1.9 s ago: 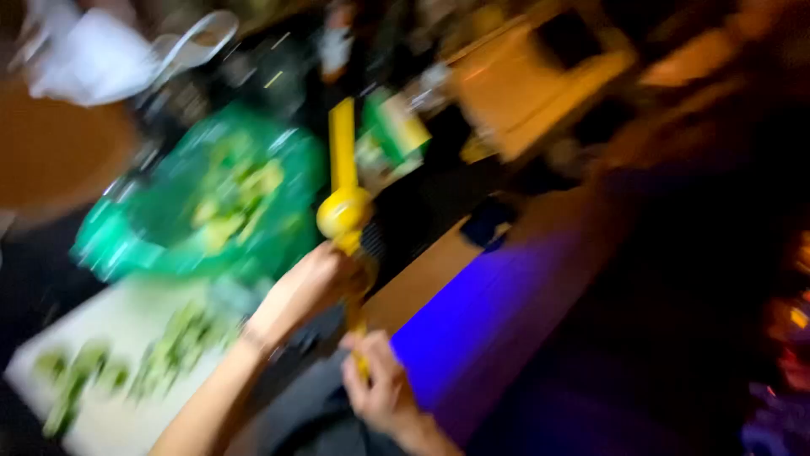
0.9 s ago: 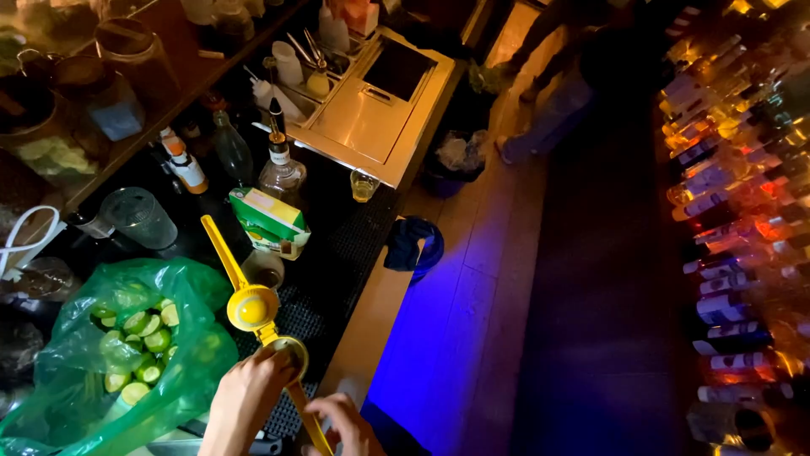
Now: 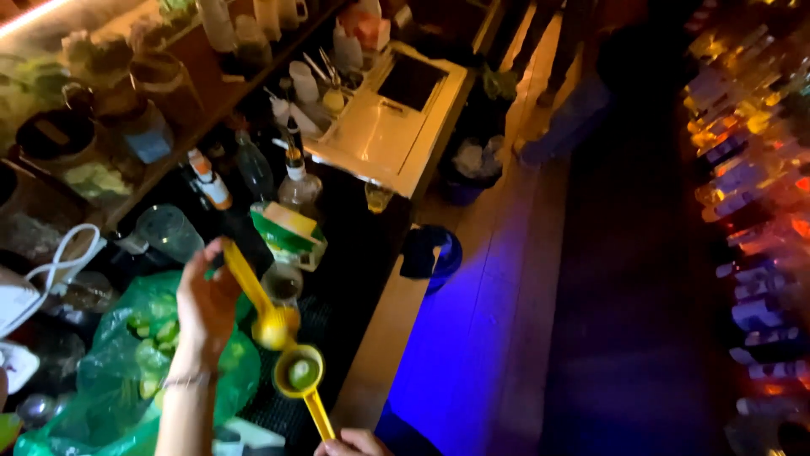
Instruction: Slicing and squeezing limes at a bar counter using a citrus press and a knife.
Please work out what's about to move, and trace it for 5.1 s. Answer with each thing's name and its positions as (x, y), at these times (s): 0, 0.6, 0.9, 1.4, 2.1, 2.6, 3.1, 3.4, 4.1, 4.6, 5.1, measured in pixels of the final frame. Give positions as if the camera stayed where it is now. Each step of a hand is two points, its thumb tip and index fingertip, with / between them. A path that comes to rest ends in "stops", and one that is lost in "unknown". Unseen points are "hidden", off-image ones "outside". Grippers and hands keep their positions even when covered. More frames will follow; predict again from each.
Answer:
yellow citrus press: (289, 348) (302, 372) (311, 361) (315, 359) (325, 356) (305, 353) (266, 344) (269, 351) (262, 347) stops
trimmed lime: outside outside outside outside outside outside outside outside outside (153, 438) (234, 382)
left hand: (198, 255)/(219, 247) (306, 409)/(334, 403) (312, 370)/(358, 385) (338, 367)/(357, 372) (345, 360)/(358, 386) (304, 378)/(333, 374) (311, 389)/(327, 395) (316, 392)/(336, 397) outside (240, 411)/(215, 406) (273, 368)/(270, 370)

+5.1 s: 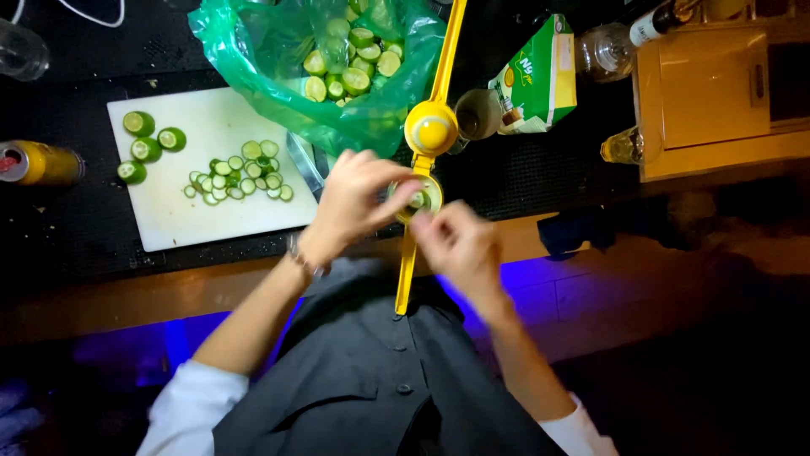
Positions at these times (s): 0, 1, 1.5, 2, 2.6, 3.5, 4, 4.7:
yellow citrus press: (423, 165) (408, 203) (412, 204) (418, 198) (440, 164) (430, 165) (428, 169) (435, 179)
trimmed lime: (146, 149) (146, 149) (146, 149) (146, 149) (146, 149) (176, 148) (269, 170) (422, 206)
left hand: (411, 194)/(404, 189) (426, 224)/(423, 234) (423, 232)/(392, 228) (396, 200)/(423, 229) (423, 228)/(417, 254) (208, 161)/(182, 145) (408, 209)/(399, 204) (410, 204)/(407, 194)
right hand: (420, 215)/(438, 222) (389, 271)/(381, 267) (373, 269)/(374, 272) (399, 251)/(411, 264) (418, 210)/(437, 196) (424, 218)/(432, 208) (478, 119)/(487, 110) (469, 118)/(482, 88)

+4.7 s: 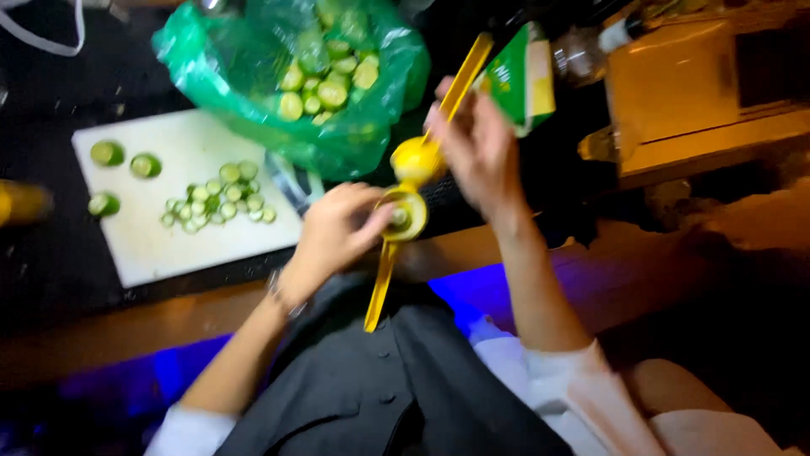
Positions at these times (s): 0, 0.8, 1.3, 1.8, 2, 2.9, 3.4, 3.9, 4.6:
yellow citrus press: (409, 187) (364, 210) (373, 210) (366, 203) (368, 204) (400, 183) (421, 170) (393, 180) (421, 173)
trimmed lime: (399, 217) hidden hidden hidden hidden (380, 189) hidden hidden hidden
trimmed lime: (146, 165) (146, 165) (146, 165) (146, 165) (146, 165) (146, 165) (147, 135) (308, 224) (349, 218)
left hand: (386, 215)/(383, 205) (364, 242)/(369, 243) (379, 243)/(347, 239) (382, 235)/(340, 245) (345, 204)/(378, 237) (389, 247)/(390, 268) (167, 142)/(154, 134) (308, 233)/(308, 208) (375, 217)/(382, 204)

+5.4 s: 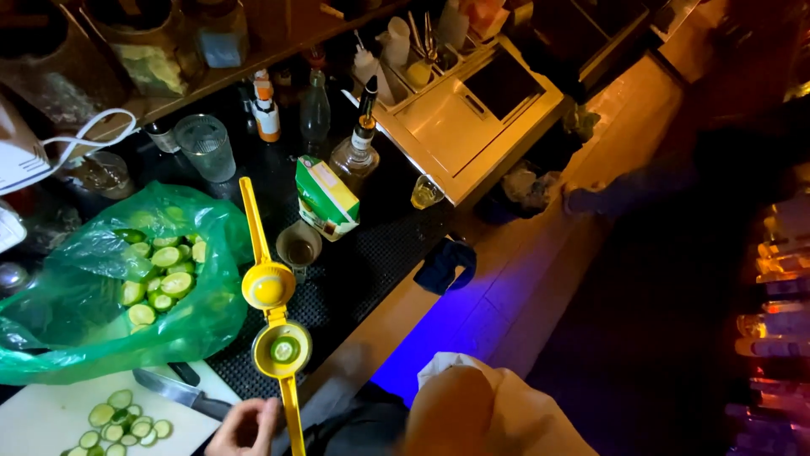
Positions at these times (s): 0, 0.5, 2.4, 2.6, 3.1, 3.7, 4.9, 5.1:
yellow citrus press: (276, 317) (283, 322) (261, 354) (260, 330) (273, 311) (281, 321) (272, 319) (279, 308)
trimmed lime: (285, 348) (285, 348) hidden hidden hidden (242, 329) hidden hidden
trimmed lime: outside outside outside outside outside outside (225, 367) (258, 349)
left hand: (274, 404)/(273, 404) (309, 411)/(318, 392) (262, 373)/(281, 383) (271, 376)/(295, 373) (295, 383)/(310, 380) (311, 383)/(323, 388) (203, 414)/(192, 398) (277, 360)/(253, 333)
right hand: (267, 411)/(234, 338) (240, 278)/(258, 218) unknown

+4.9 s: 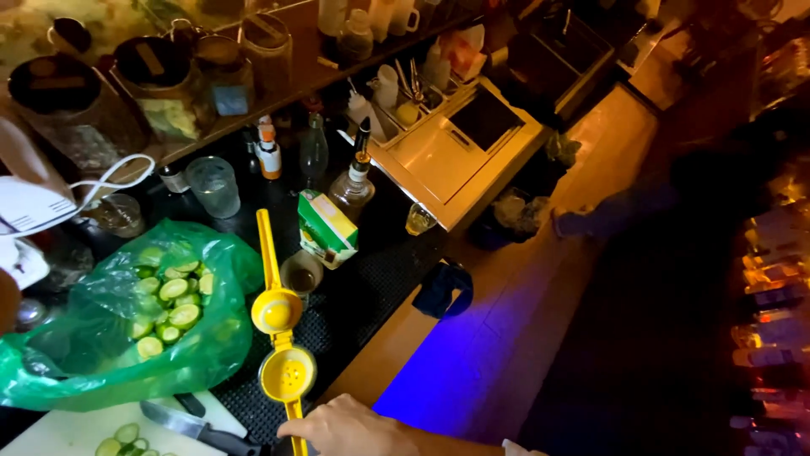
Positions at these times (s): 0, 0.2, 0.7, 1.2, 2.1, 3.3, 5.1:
yellow citrus press: (282, 339) (288, 328) (288, 330) (283, 316) (295, 359) (262, 347) (297, 332)
trimmed lime: (238, 387) (269, 370) (294, 364) (284, 359) (284, 359) (284, 359) hidden
left hand: (212, 441)/(200, 425) (287, 380)/(263, 354) (307, 370)/(292, 352) (296, 396)/(304, 390) (307, 374)/(329, 385) (275, 394)/(288, 414) unknown
right hand: (305, 451)/(286, 433) (306, 454)/(294, 442) (320, 451)/(329, 455) (288, 266)/(298, 240) (328, 422)/(328, 444) (294, 364)/(277, 364) (303, 446)/(308, 424)

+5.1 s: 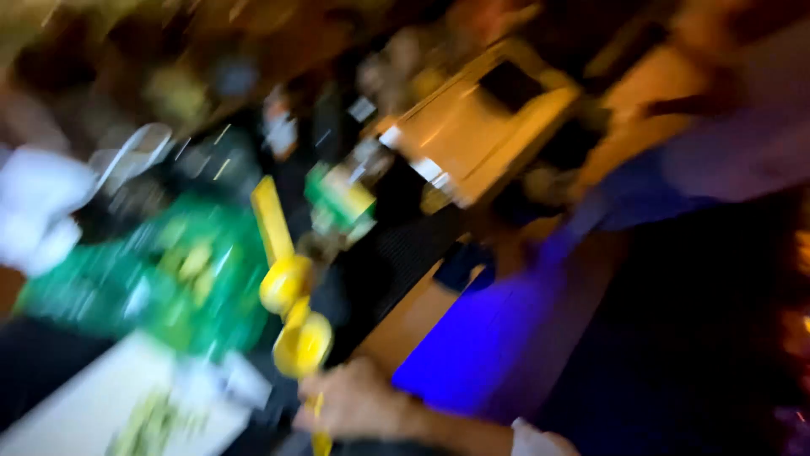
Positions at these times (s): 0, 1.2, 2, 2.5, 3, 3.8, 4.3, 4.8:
yellow citrus press: (296, 314) (266, 322) (298, 348) (267, 351) (273, 350) (268, 313) (275, 320) (272, 319)
trimmed lime: hidden (282, 349) hidden hidden hidden (274, 347) (168, 314) hidden
right hand: (306, 421)/(311, 401) (278, 262)/(285, 256) (338, 384)/(333, 406) (270, 430)/outside (266, 423)/(280, 451) (268, 361)/(292, 336) (186, 334)/(211, 306) (256, 229)/(266, 205)

